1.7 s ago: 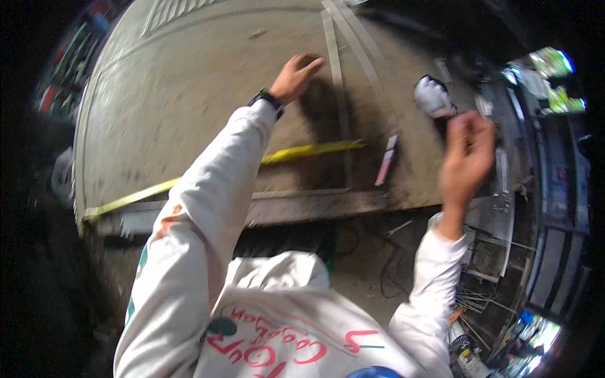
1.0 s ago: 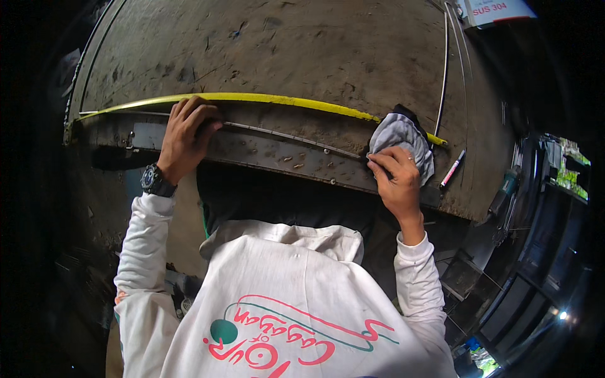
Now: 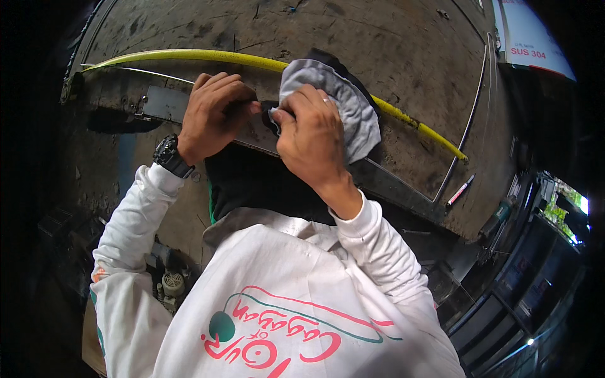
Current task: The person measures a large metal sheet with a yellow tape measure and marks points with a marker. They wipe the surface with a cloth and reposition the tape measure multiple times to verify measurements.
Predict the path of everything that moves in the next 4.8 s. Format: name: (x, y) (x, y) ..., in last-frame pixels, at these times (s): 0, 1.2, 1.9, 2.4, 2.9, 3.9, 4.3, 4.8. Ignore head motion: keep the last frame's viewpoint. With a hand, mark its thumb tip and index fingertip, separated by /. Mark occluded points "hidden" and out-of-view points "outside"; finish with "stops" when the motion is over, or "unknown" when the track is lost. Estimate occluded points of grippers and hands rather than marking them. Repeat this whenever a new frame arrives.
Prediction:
grey and black cloth: (336, 104) (357, 136) (358, 127) (346, 130) (291, 131) (336, 152) stops
bent steel rod frame: (265, 108) (270, 112) (255, 103) (247, 102) (257, 102) stops
left hand: (256, 109)/(249, 101) (263, 115)/(257, 108) (230, 97)/(218, 86) stops
right hand: (279, 112)/(285, 113) (288, 125)/(293, 121) (321, 132)/(324, 130) (292, 120)/(293, 115) (289, 121)/(294, 118) (315, 123)/(315, 125) stops

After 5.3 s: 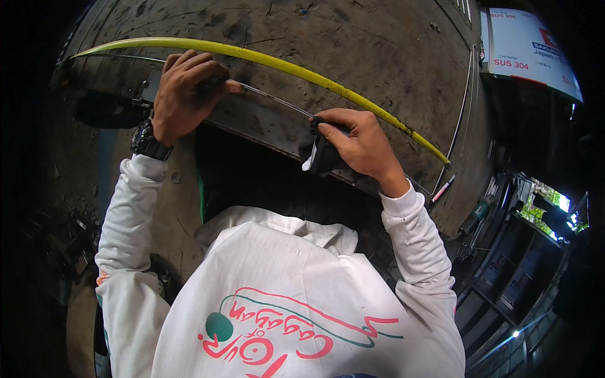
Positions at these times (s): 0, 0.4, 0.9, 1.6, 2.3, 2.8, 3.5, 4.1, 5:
grey and black cloth: (325, 151) (388, 185) (368, 181) (355, 180) (357, 185) (397, 204) (348, 170) (466, 179) (390, 159)
bent steel rod frame: (269, 96) (283, 104) (288, 108) (287, 111) (300, 119) (312, 125) (285, 115) (285, 116) (292, 119)
left hand: (237, 89)/(221, 77) (232, 88)/(219, 77) (228, 89)/(218, 79) (229, 92)/(218, 82) (222, 91)/(212, 82) (219, 88)/(208, 81) (224, 94)/(214, 85) (223, 92)/(218, 79) (226, 94)/(217, 77)
right hand: (318, 127)/(315, 120) (377, 157)/(371, 161) (348, 140)/(348, 140) (336, 137)/(336, 138) (345, 143)/(341, 144) (388, 173)/(387, 173) (315, 131)/(318, 134) (461, 198)/(466, 194) (346, 150)/(355, 150)

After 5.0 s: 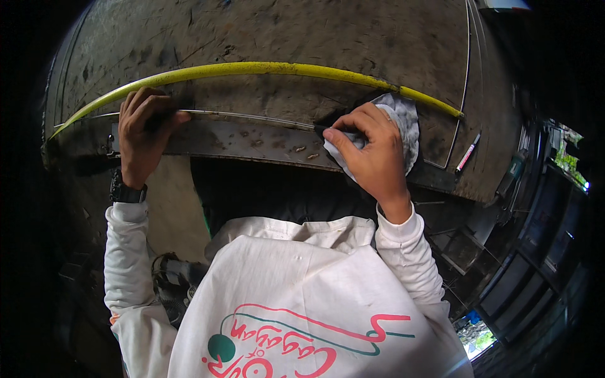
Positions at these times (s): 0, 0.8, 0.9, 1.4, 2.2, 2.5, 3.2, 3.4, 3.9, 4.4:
grey and black cloth: (388, 132) (386, 134) (387, 135) (385, 138) (412, 148) (409, 141) (408, 138) (404, 120) (422, 135) (421, 128)
bent steel rod frame: (255, 118) (257, 114) (258, 114) (257, 115) (267, 115) (244, 103) (274, 96) (299, 91) (303, 94) (286, 104)
left hand: (184, 115)/(169, 103) (186, 112)/(172, 103) (186, 113)/(172, 104) (183, 115)/(169, 108) (154, 111)/(150, 104) (122, 103)/(125, 87) (196, 64)/(200, 60) (207, 65)/(209, 60) (157, 74)/(155, 70) (157, 89)/(164, 82)
right hand: (330, 134)/(342, 131) (325, 127)/(343, 128) (327, 126)/(344, 128) (327, 126)/(347, 127) (428, 140)/(424, 139) (423, 139)/(413, 142) (395, 137)/(405, 131) (393, 119)/(399, 115) (422, 125)/(421, 125) (419, 123)/(420, 124)

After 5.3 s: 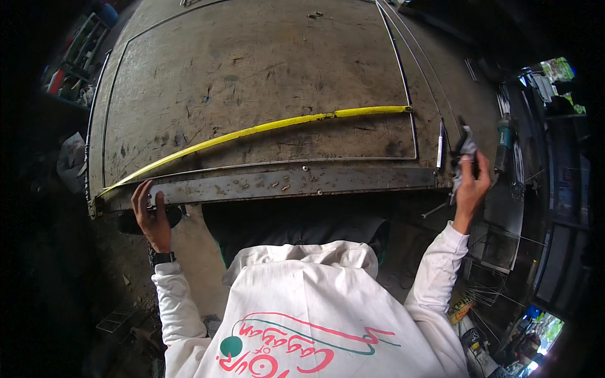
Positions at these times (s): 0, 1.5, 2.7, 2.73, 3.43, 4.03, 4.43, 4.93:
grey and black cloth: (463, 156) (335, 177) (326, 180) (320, 182) (437, 159) (424, 127) (431, 126) (432, 128)
bent steel rod frame: (269, 163) (255, 185) (249, 182) (248, 182) (275, 172) (270, 170) (249, 168) (249, 170)
left hand: (162, 192)/(153, 181) (194, 185)/(192, 176) (195, 182)/(193, 174) (196, 182)/(193, 174) (190, 178)/(188, 172) (184, 171)/(184, 165) (191, 165)/(188, 161) (189, 166)/(187, 162)
right hand: (465, 156)/(471, 148) (334, 164)/(351, 160) (317, 166)/(334, 158) (306, 167)/(322, 158) (441, 142)/(450, 145) (414, 151)/(413, 155) (421, 152)/(424, 154) (421, 152)/(423, 155)

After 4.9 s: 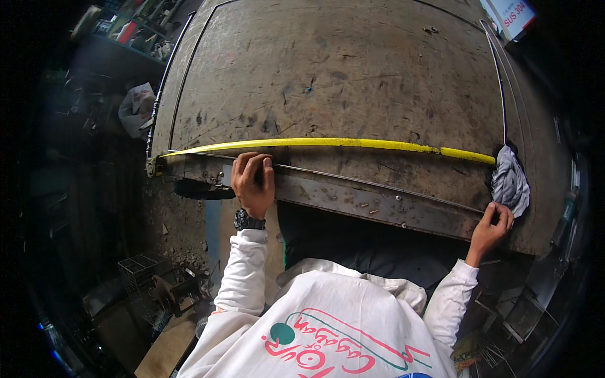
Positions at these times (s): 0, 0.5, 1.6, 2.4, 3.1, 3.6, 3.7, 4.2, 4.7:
grey and black cloth: (510, 182) (497, 178) (497, 168) (521, 129) stops
yellow tape measure: (326, 142) (326, 142) (326, 142) (326, 142) (329, 165) (325, 168) (324, 168) (337, 158) (367, 148)
bent steel rod frame: (326, 174) (360, 190) (362, 185) (335, 185) (317, 181) stops
left hand: (267, 161)/(266, 156) (236, 174)/(236, 167) (238, 167)/(236, 157) (253, 169)/(250, 164) (192, 165)/(189, 160) (196, 163)/(189, 159) (195, 162)/(188, 159) (215, 160)/(210, 155) (205, 156)/(199, 150)
right hand: (494, 204)/(495, 206) (477, 197)/(478, 201) (490, 175)/(496, 175) (481, 178)/(486, 164) (482, 193)/(486, 192) (480, 209)/(486, 207) (480, 211)/(487, 209) (488, 187)/(493, 182) (474, 191)/(461, 174)

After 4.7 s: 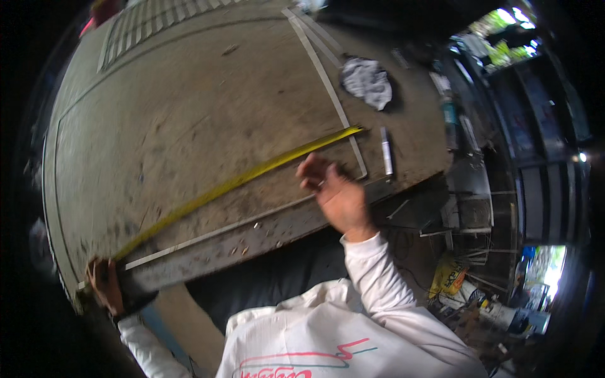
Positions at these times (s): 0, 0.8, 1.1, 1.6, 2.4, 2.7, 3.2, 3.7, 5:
yellow tape measure: (236, 181) (239, 171) (217, 185) (209, 193) (203, 197) (202, 198) (196, 203) (180, 224) (180, 224)
bent steel rod frame: (241, 225) (241, 225) (241, 225) (231, 225) (231, 225) (234, 226) (231, 225) (223, 227) (226, 226)
left hand: (110, 266)/(103, 263) (111, 268)/(105, 264) (115, 257)/(107, 256) (117, 260)/(109, 256) (116, 260)/(108, 256) (117, 260)/(109, 255) (115, 260)/(107, 254) (169, 259)/(161, 255) (168, 259)/(159, 256)
right hand: (328, 169)/(309, 161) (456, 370)/outside (267, 241)/(248, 224) (249, 245)/(229, 228) (248, 238)/(227, 225) (246, 244)/(227, 228) (237, 230)/(231, 223) (228, 234)/(240, 225) (254, 228)/(258, 223)

